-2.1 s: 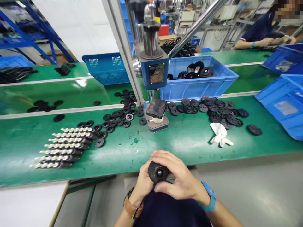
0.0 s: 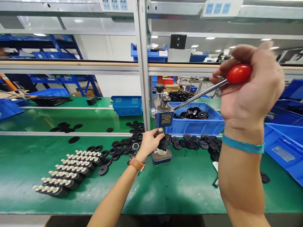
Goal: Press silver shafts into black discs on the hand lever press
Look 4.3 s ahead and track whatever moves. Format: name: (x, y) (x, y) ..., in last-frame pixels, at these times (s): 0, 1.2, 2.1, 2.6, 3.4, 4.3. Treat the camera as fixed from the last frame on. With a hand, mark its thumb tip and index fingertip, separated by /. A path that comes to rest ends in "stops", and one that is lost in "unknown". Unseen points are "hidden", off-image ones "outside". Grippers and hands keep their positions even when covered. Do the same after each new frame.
steel press lever with red knob: (211, 90) hidden (203, 130) (199, 134) (211, 88) (211, 88)
black disc and shaft assembly: (161, 135) (162, 135) (161, 135) (161, 136) (160, 171) (173, 184)
left hand: (163, 134)/(164, 134) (164, 135)/(165, 134) (164, 135)/(165, 133) (164, 136)/(165, 133) (156, 161)/(158, 161) (167, 181)/(167, 181)

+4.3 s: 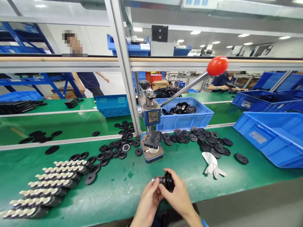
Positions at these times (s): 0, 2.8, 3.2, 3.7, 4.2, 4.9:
silver shaft with white tip: hidden (152, 194) (156, 196) (158, 200) (157, 202) (159, 204)
right hand: (162, 185)/(163, 170) (158, 192)/(156, 186) (160, 198)/(159, 191) (162, 200)/(158, 194) (161, 202)/(157, 200) (161, 205)/(158, 200)

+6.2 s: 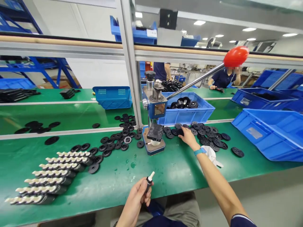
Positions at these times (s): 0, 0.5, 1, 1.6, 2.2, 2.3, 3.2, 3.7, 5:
silver shaft with white tip: (148, 183) (158, 172) (160, 171) (158, 172) (139, 154) (140, 150) (149, 153) stops
large black perforated disc: (180, 132) (178, 146) (167, 166) (168, 168) (170, 165) (169, 166) (169, 170) (160, 167) (154, 166)
white cloth glove: (211, 156) (211, 156) (211, 156) (211, 156) (211, 156) (211, 156) (211, 156) (209, 153) (159, 168)
left hand: (147, 179)/(152, 186) (156, 170)/(160, 177) (162, 172)/(164, 173) (161, 173)/(163, 173) (141, 154)/(138, 155) (140, 151)/(138, 152) (164, 169)/(167, 167) (154, 165)/(161, 162) (155, 169)/(154, 159)
right hand: (178, 132)/(180, 127) (183, 141)/(179, 144) (170, 158)/(166, 164) (170, 161)/(167, 169) (173, 159)/(170, 164) (173, 159)/(169, 164) (173, 163)/(168, 163) (209, 147)/(212, 149) (163, 169)/(156, 164)

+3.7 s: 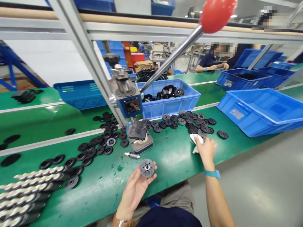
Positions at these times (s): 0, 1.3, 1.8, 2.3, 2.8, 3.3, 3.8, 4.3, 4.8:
large black perforated disc: (147, 168) (141, 167) (139, 168) (138, 169) (136, 168) (138, 170) (135, 170) (138, 170) (138, 171)
white cloth glove: (196, 141) (146, 168) (141, 162) (140, 166) (141, 175) (141, 170) (140, 177) (142, 168) (154, 166)
left hand: (140, 167)/(148, 162) (142, 171)/(140, 160) (139, 171)/(139, 162) (140, 172)/(140, 162) (139, 171)/(136, 161) (139, 173)/(137, 163) (138, 173)/(138, 163) (139, 175)/(138, 164) (135, 173)/(138, 163)
right hand: (196, 136)/(199, 136) (149, 170)/(142, 166) (143, 178)/(139, 161) (142, 183)/(138, 165) (143, 185)/(139, 166) (143, 185)/(137, 168) (143, 185)/(137, 169) (144, 185)/(137, 169) (161, 160)/(156, 163)

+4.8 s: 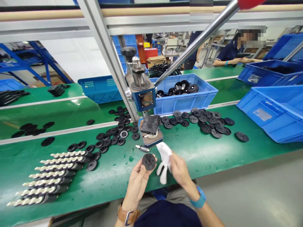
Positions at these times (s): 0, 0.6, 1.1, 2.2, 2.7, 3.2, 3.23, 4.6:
silver shaft with white tip: (143, 148) (143, 148) (143, 148) (143, 145) (139, 143) (146, 163) (146, 165) (155, 175)
large black perforated disc: (149, 162) (152, 164) (161, 164) (163, 169) (163, 171) (166, 162) (166, 161) (161, 172)
white cloth glove: (164, 160) (208, 143) (210, 146) stops
left hand: (146, 164)/(149, 156) (146, 164)/(153, 157) (150, 157)/(149, 154) (145, 148)/(141, 146) (139, 147)/(139, 144) (148, 165)/(147, 160) (148, 167)/(148, 161) (155, 178)/(157, 176)
right hand: (171, 155)/(166, 157) (199, 146)/(209, 137) (158, 176)/(158, 156) (159, 178)/(160, 160) (160, 180)/(160, 162) (169, 165)/(162, 154) (170, 164)/(162, 153) (162, 190)/(157, 161)

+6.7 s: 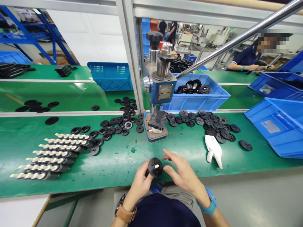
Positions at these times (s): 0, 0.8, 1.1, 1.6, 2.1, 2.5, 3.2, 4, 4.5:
silver shaft with white tip: (155, 168) (150, 165) (140, 165) (141, 166) (141, 165) (141, 165) (150, 168) (156, 178) (156, 179)
large black perforated disc: (155, 167) (150, 164) (140, 164) (141, 165) (141, 164) (141, 164) (150, 168) (155, 177) (155, 178)
small black disc: hidden (138, 130) (138, 130) (137, 133) (173, 158) (172, 159) (167, 162) (158, 177) (158, 178)
left hand: (156, 170)/(158, 163) (150, 167)/(151, 160) (142, 167)/(145, 166) (143, 167)/(146, 163) (144, 167)/(145, 166) (145, 167)/(145, 165) (152, 169)/(154, 163) (158, 178)/(159, 178) (158, 178)/(160, 180)
right hand: (162, 168)/(160, 150) (170, 133)/(170, 137) (137, 140)/(136, 133) (137, 136)/(137, 131) (173, 160)/(171, 154) (172, 165)/(174, 152) (164, 167)/(167, 156) (157, 190)/(155, 170) (157, 191)/(155, 172)

